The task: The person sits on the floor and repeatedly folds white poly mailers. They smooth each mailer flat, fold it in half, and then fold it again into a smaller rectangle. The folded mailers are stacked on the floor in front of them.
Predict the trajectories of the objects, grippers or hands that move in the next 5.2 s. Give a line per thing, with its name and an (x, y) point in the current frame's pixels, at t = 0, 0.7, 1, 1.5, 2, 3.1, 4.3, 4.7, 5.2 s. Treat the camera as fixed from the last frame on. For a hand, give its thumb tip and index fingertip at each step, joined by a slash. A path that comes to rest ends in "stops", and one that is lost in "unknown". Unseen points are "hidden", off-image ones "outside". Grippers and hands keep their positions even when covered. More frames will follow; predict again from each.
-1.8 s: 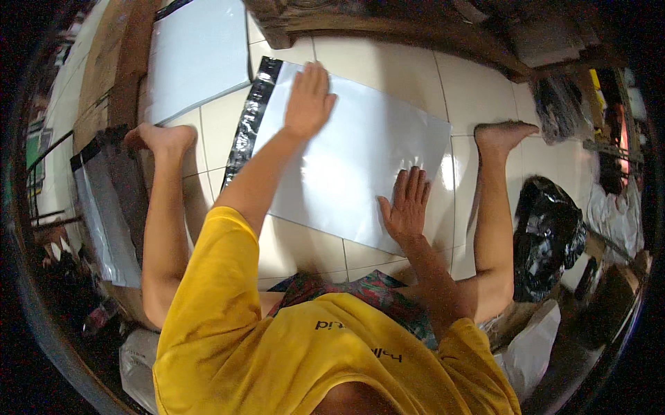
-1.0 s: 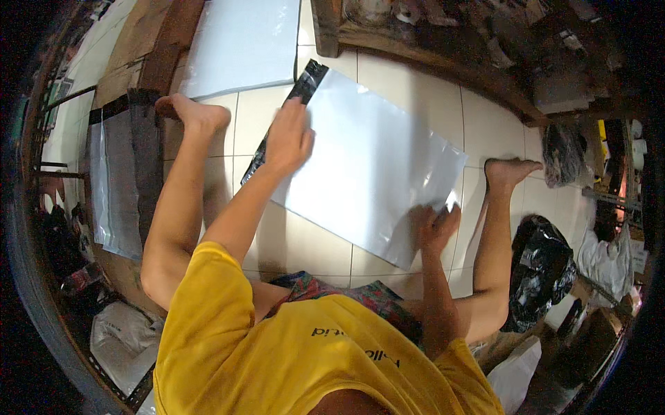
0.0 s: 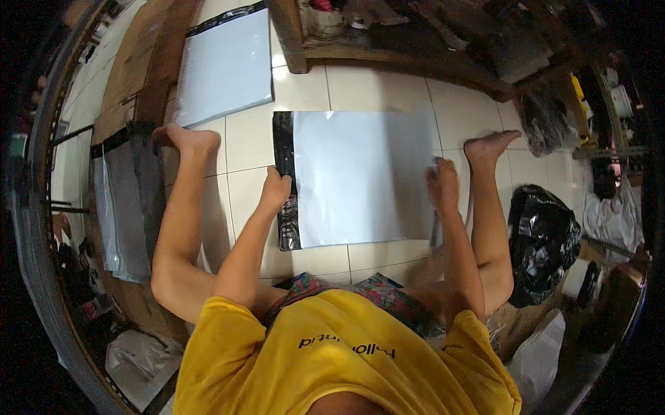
stack of white poly mailers with black strip: (355, 178) (343, 180) (344, 180) (329, 184) (333, 184) (344, 148) (299, 178) (338, 164) (307, 159)
left hand: (283, 177)/(276, 174) (291, 179)/(294, 181) (293, 179)/(296, 180) (301, 190)/(306, 187) (303, 190)/(308, 187) (338, 196)/(301, 169) (327, 192)/(306, 170) (346, 206)/(305, 166) (346, 199)/(303, 161)
right hand: (424, 172)/(429, 159) (394, 185)/(408, 166) (401, 183)/(409, 169) (341, 210)/(343, 175) (362, 189)/(376, 157) (366, 167)/(359, 143) (228, 189)/(211, 75) (227, 138)/(235, 30) (255, 207)/(241, 83)

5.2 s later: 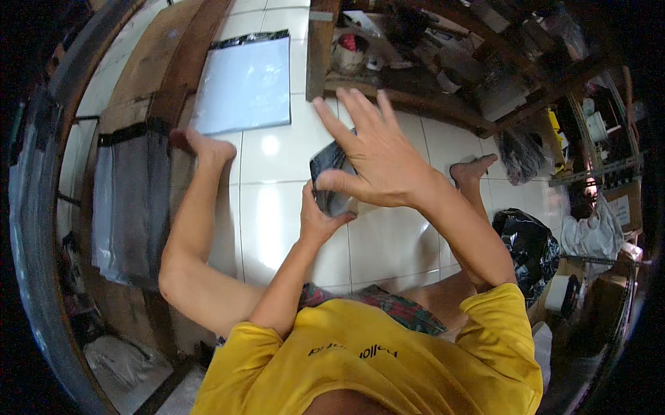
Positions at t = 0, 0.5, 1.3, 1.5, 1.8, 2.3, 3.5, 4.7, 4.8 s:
stack of white poly mailers with black strip: (335, 171) (363, 172) (363, 169) (361, 173) (366, 168) (370, 179) (359, 200) (345, 201) (345, 200)
left hand: (353, 214)/(317, 178) (352, 211)/(323, 175) (351, 207)/(324, 176) (349, 205)/(317, 169) (338, 198)/(318, 166) (335, 201)/(336, 195) (294, 191)/(290, 197) (264, 189)/(258, 183) (267, 191)/(259, 184)
right hand: (314, 193)/(317, 95) (299, 131)/(311, 65) (335, 141)/(353, 60) (325, 114)/(345, 29) (426, 145)/(447, 97) (356, 209)/(376, 192) (412, 208)/(423, 190) (414, 194)/(416, 194) (414, 195)/(417, 195)

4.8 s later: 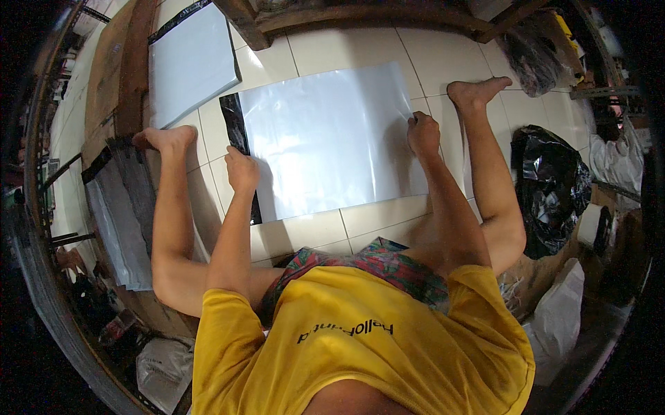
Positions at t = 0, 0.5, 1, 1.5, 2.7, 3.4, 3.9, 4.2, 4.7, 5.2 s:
stack of white poly mailers with black strip: (327, 143) (321, 142) (324, 132) (348, 143) (325, 147) (326, 150) (322, 140) (324, 143) (323, 138) (327, 138)
left hand: (242, 156)/(234, 151) (237, 159)/(228, 149) (402, 158)/(409, 134) (406, 90)/(406, 67) (302, 186)/(280, 163) (361, 102)/(336, 77) (288, 100)/(263, 84) (290, 104)/(268, 86) (423, 207)/(429, 180) (424, 215)/(428, 187)
right hand: (410, 120)/(414, 119) (381, 169)/(399, 141) (375, 180)/(389, 151) (378, 180)/(391, 151) (365, 110)/(378, 81) (364, 106)/(368, 76) (376, 100)/(389, 72) (373, 101)/(387, 74) (376, 101)/(381, 75) (382, 127)/(365, 98)

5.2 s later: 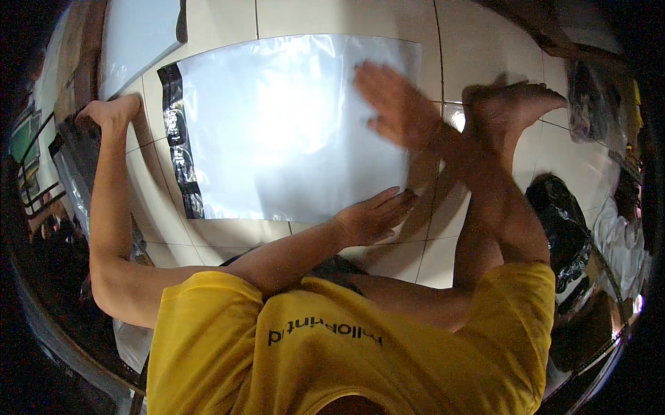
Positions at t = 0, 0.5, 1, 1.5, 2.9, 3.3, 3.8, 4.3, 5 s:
stack of white poly mailers with black strip: (291, 124) (290, 124) (275, 125) (285, 127) (282, 120) (286, 117) (288, 115) (283, 125) (281, 93)
left hand: (394, 234)/(409, 204) (401, 230)/(416, 200) (343, 86)/(318, 47) (271, 150)/(265, 130) (197, 177)/(199, 165) (204, 161)/(192, 140) (212, 172)/(208, 154) (232, 179)/(222, 157) (257, 128)/(253, 107)
right hand: (370, 120)/(355, 78) (368, 78)/(381, 40) (358, 92)/(376, 47) (341, 150)/(344, 122) (407, 178)/(412, 168) (389, 189)/(377, 164) (400, 171)/(407, 148) (393, 173)/(400, 141) (350, 125)/(320, 91)

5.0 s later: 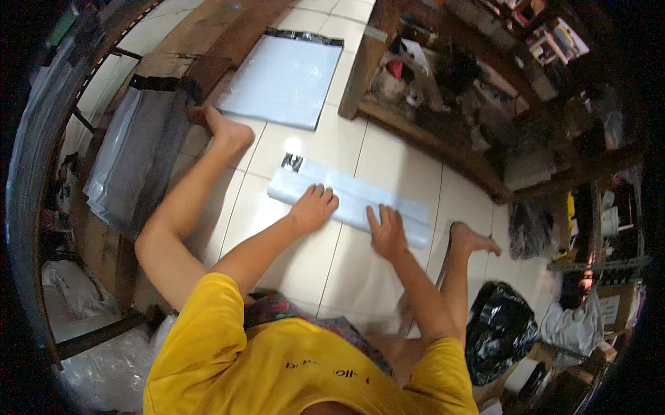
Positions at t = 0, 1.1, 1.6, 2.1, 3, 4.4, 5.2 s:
stack of white poly mailers with black strip: (351, 199) (397, 155) (403, 189) (431, 204) (425, 206) (414, 198) (421, 201)
left hand: (324, 213)/(331, 199) (385, 235)/(342, 172) (354, 240)/(346, 192) (362, 236)/(348, 202) (373, 241)/(352, 199) (363, 239)/(350, 200) (366, 239)/(359, 206)
right hand: (377, 235)/(371, 207) (348, 249)/(361, 216) (340, 223)/(375, 190) (359, 224)/(379, 196) (424, 65)/(436, 65) (440, 87)/(439, 57) (456, 131)/(450, 78)

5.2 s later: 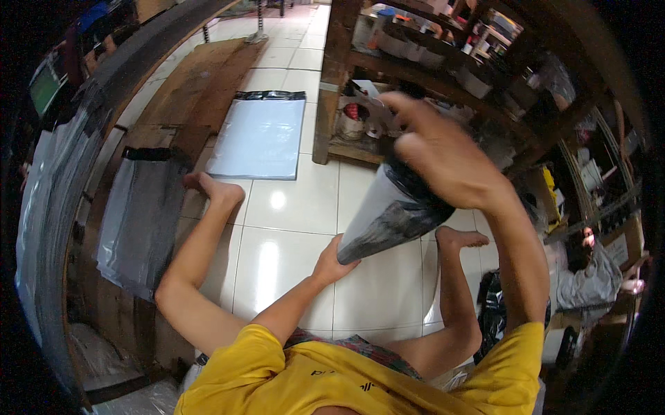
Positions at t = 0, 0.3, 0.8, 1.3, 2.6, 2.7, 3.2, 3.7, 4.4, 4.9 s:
stack of white poly mailers with black strip: (390, 213) (386, 210) (361, 239) (360, 263) (332, 257) (331, 256) (329, 270) (245, 183) (260, 139) (258, 152)
left hand: (357, 261)/(344, 234) (356, 258)/(343, 234) (339, 284)/(335, 257) (357, 302)/(356, 274) (279, 238)/(276, 235) (278, 237)/(276, 233) (274, 256)/(276, 250) (190, 179)/(195, 174) (219, 121)/(217, 119) (216, 137)/(214, 135)
right hand: (386, 150)/(378, 110) (402, 140)/(393, 108) (355, 252)/(368, 241) (367, 276)/(370, 272) (370, 280)/(373, 279) (371, 279)/(373, 278) (387, 271)/(388, 266) (301, 160)/(306, 154) (301, 120)/(306, 122) (300, 133)/(306, 137)

